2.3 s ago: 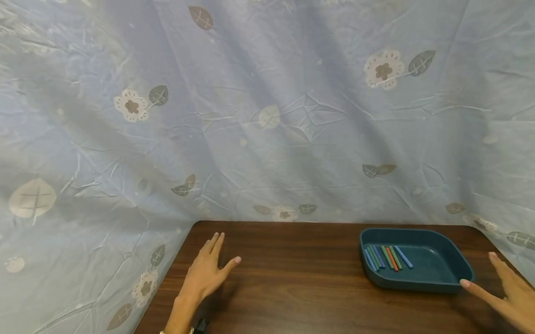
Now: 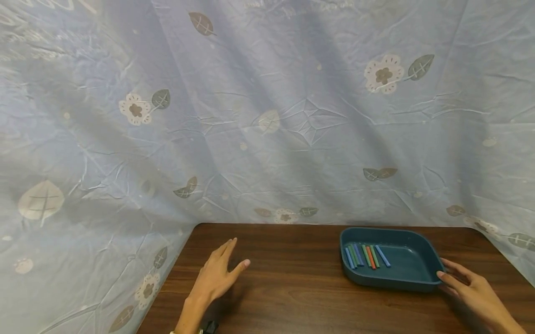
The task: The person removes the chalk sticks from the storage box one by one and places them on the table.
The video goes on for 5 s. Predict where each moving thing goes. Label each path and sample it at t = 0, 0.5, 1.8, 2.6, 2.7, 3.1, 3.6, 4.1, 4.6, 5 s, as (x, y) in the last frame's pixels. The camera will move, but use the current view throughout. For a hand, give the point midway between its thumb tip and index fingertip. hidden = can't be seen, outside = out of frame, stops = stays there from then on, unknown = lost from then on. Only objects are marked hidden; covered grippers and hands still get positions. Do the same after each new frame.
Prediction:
teal plastic storage box: (392, 260) (372, 259) (335, 255) (331, 256) stops
left hand: (242, 247) (245, 247) (250, 245) (256, 243) (257, 243) unknown
right hand: (437, 263) (416, 263) (375, 260) (373, 260) (374, 260) (376, 256) (375, 247) (368, 241) (357, 238) (346, 239)

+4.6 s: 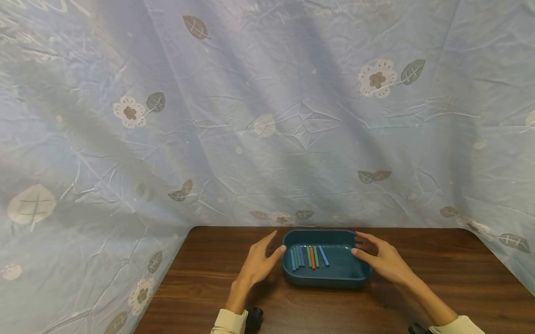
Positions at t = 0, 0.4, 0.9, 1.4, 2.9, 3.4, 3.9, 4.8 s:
blue chalk stick: (324, 256) (324, 256) (324, 256) (324, 256) (324, 257) (324, 255) (321, 251) (315, 266)
right hand: (352, 240) (342, 241) (334, 242) (327, 245) (322, 254) (323, 253) (319, 248) (313, 263)

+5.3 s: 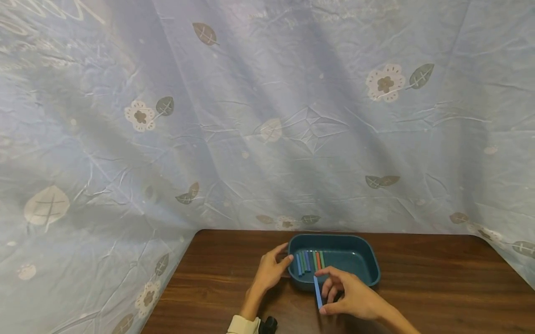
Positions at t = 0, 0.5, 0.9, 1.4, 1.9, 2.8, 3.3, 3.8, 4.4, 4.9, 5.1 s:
blue chalk stick: (318, 293) (312, 319) (310, 321) stops
right hand: (317, 289) (311, 314) (310, 319) (309, 321) (309, 323) (311, 310) (317, 285) (323, 259) (323, 252) stops

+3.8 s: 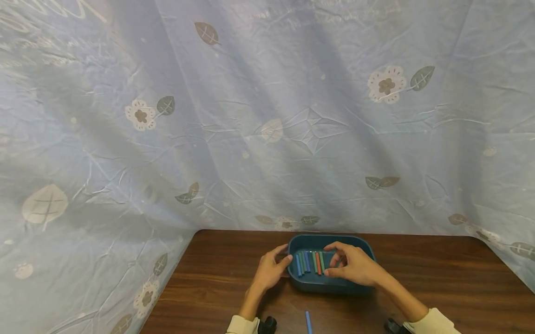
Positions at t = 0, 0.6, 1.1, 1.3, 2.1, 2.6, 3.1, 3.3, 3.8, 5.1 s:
green chalk stick: (322, 263) (322, 263) (322, 263) (322, 263) (322, 262) (323, 263) (323, 259) (321, 259) (318, 267) (317, 316)
right hand: (323, 259) (323, 253) (322, 253) (322, 254) (321, 260) (321, 261) (322, 257) (320, 257) (318, 265) (316, 312)

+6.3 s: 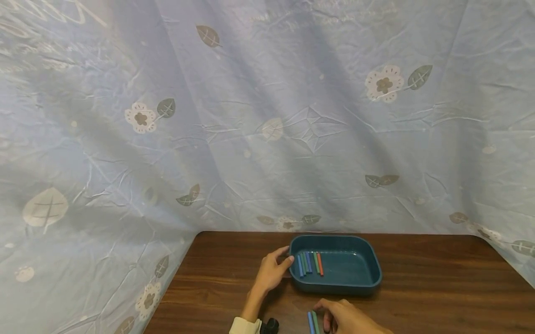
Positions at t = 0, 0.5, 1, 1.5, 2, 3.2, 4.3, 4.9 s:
right hand: (318, 324) (317, 322) (315, 323) (317, 322) (315, 308) (320, 256) (321, 257) (320, 261)

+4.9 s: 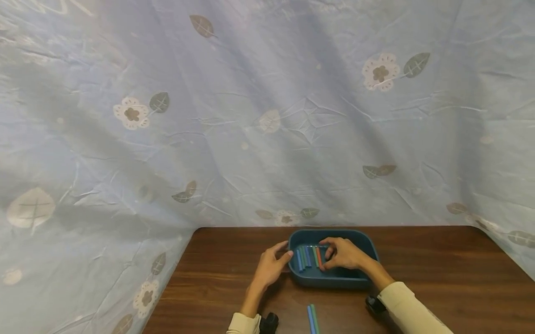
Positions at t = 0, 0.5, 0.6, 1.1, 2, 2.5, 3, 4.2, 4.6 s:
red chalk stick: (320, 258) (320, 258) (320, 259) (320, 259) (318, 256) (321, 271) (322, 298) (319, 320) (319, 319)
right hand: (319, 255) (318, 256) (318, 256) (318, 256) (317, 253) (319, 267) (319, 291) (314, 318) (315, 318)

